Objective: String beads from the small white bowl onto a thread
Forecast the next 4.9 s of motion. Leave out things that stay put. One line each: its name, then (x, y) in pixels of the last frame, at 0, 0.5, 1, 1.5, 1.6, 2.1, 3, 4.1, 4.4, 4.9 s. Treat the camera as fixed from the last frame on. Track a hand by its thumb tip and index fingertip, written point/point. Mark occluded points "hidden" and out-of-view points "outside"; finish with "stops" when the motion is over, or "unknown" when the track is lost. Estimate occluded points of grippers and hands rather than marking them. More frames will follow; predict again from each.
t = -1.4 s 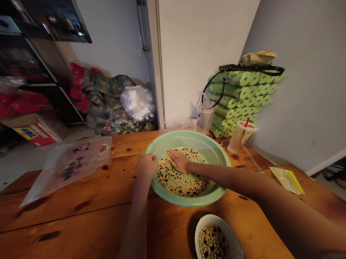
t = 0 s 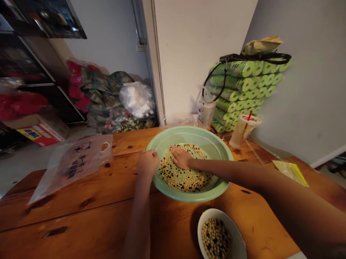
right hand: (169, 164)/(167, 154) (173, 160)/(173, 151) (169, 164)/(168, 155) (167, 166)/(163, 158) (168, 164)/(165, 155) (173, 158)/(176, 149) (168, 164)/(166, 156) (168, 167)/(164, 157) (169, 166)/(168, 154) (178, 175)/(174, 170)

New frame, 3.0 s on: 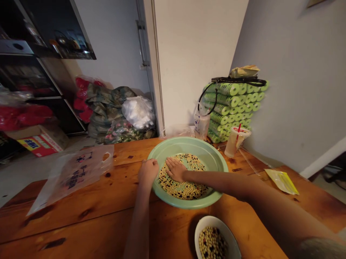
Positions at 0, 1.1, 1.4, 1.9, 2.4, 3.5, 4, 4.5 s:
left hand: (158, 163)/(155, 164) (158, 163)/(155, 163) (158, 163)/(155, 163) (157, 160)/(154, 161) (159, 152)/(162, 159) (162, 163)/(160, 165) (158, 170)/(157, 170) (157, 173)/(154, 172)
right hand: (167, 174)/(165, 165) (167, 176)/(163, 166) (168, 175)/(167, 163) (176, 183)/(173, 179) (186, 151)/(184, 152) (190, 170)/(191, 166) (191, 177)/(192, 170) (183, 190)/(182, 187)

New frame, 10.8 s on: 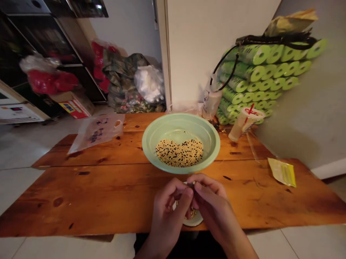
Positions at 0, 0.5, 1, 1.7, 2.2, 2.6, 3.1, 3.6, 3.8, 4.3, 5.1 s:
thread with small bunch of beads: (191, 185) (194, 186) (195, 190) (199, 192) (196, 197) (197, 192) (198, 192) (196, 195) (195, 197) (198, 202) (201, 202)
left hand: (193, 186)/(192, 202) (194, 192)/(194, 205) (194, 195)/(195, 209) (195, 196)/(194, 196) (196, 202)/(192, 197) (194, 199)/(195, 199) (193, 197)/(198, 201) (187, 196)/(191, 210) (191, 202)/(196, 214) (196, 211)/(200, 221) (194, 209)/(197, 218)
right hand: (194, 183)/(188, 182) (196, 184)/(189, 183) (197, 188)/(190, 188) (199, 191)/(192, 189) (197, 197)/(195, 199) (198, 191)/(197, 195) (199, 192)/(198, 197) (199, 194)/(195, 188) (200, 196)/(200, 197) (201, 200)/(200, 199) (196, 202)/(193, 201)

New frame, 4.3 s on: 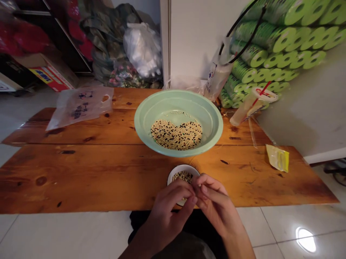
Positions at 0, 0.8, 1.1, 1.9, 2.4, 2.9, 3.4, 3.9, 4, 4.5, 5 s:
thread with small bunch of beads: (197, 189) (199, 188) (201, 186) (198, 183) (201, 184) (195, 184) (207, 186) (220, 189) (228, 189) (242, 191) (228, 187)
left hand: (194, 198)/(199, 207) (192, 194)/(195, 203) (190, 190)/(192, 198) (187, 188)/(189, 180) (186, 185)/(191, 184) (175, 177)/(176, 180) unknown
right hand: (201, 187)/(199, 186) (194, 188)/(192, 187) (194, 184)/(192, 189) (192, 180)/(192, 188) (194, 179)/(196, 189) (186, 179)/(183, 189) (173, 199)/(168, 228) (214, 178)/(212, 191) (223, 177)/(220, 189) (241, 184)/(247, 182) (225, 180)/(224, 177)

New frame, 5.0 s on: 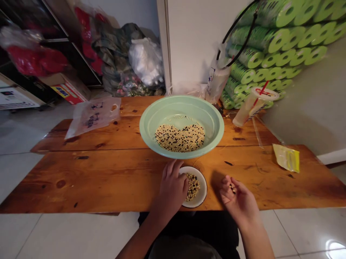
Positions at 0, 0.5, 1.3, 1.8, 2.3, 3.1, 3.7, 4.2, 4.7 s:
thread with small bunch of beads: (232, 188) (219, 189) (212, 193) (206, 195) (211, 198) (211, 201) (209, 201) (208, 194) (214, 194)
left hand: (186, 178)/(188, 180) (184, 176)/(186, 177) (190, 188)/(190, 189) (192, 197)/(191, 194) (193, 197)/(192, 195) (193, 197)/(192, 196) (192, 195)/(191, 192) (193, 192)/(195, 187) (187, 188)/(189, 188)
right hand: (229, 181)/(228, 178) (216, 183)/(215, 176) (201, 190)/(200, 188) (197, 192)/(194, 191) (196, 196)/(194, 193) (195, 196)/(189, 190) (195, 192)/(193, 194) (196, 187)/(196, 194) (201, 184)/(201, 189)

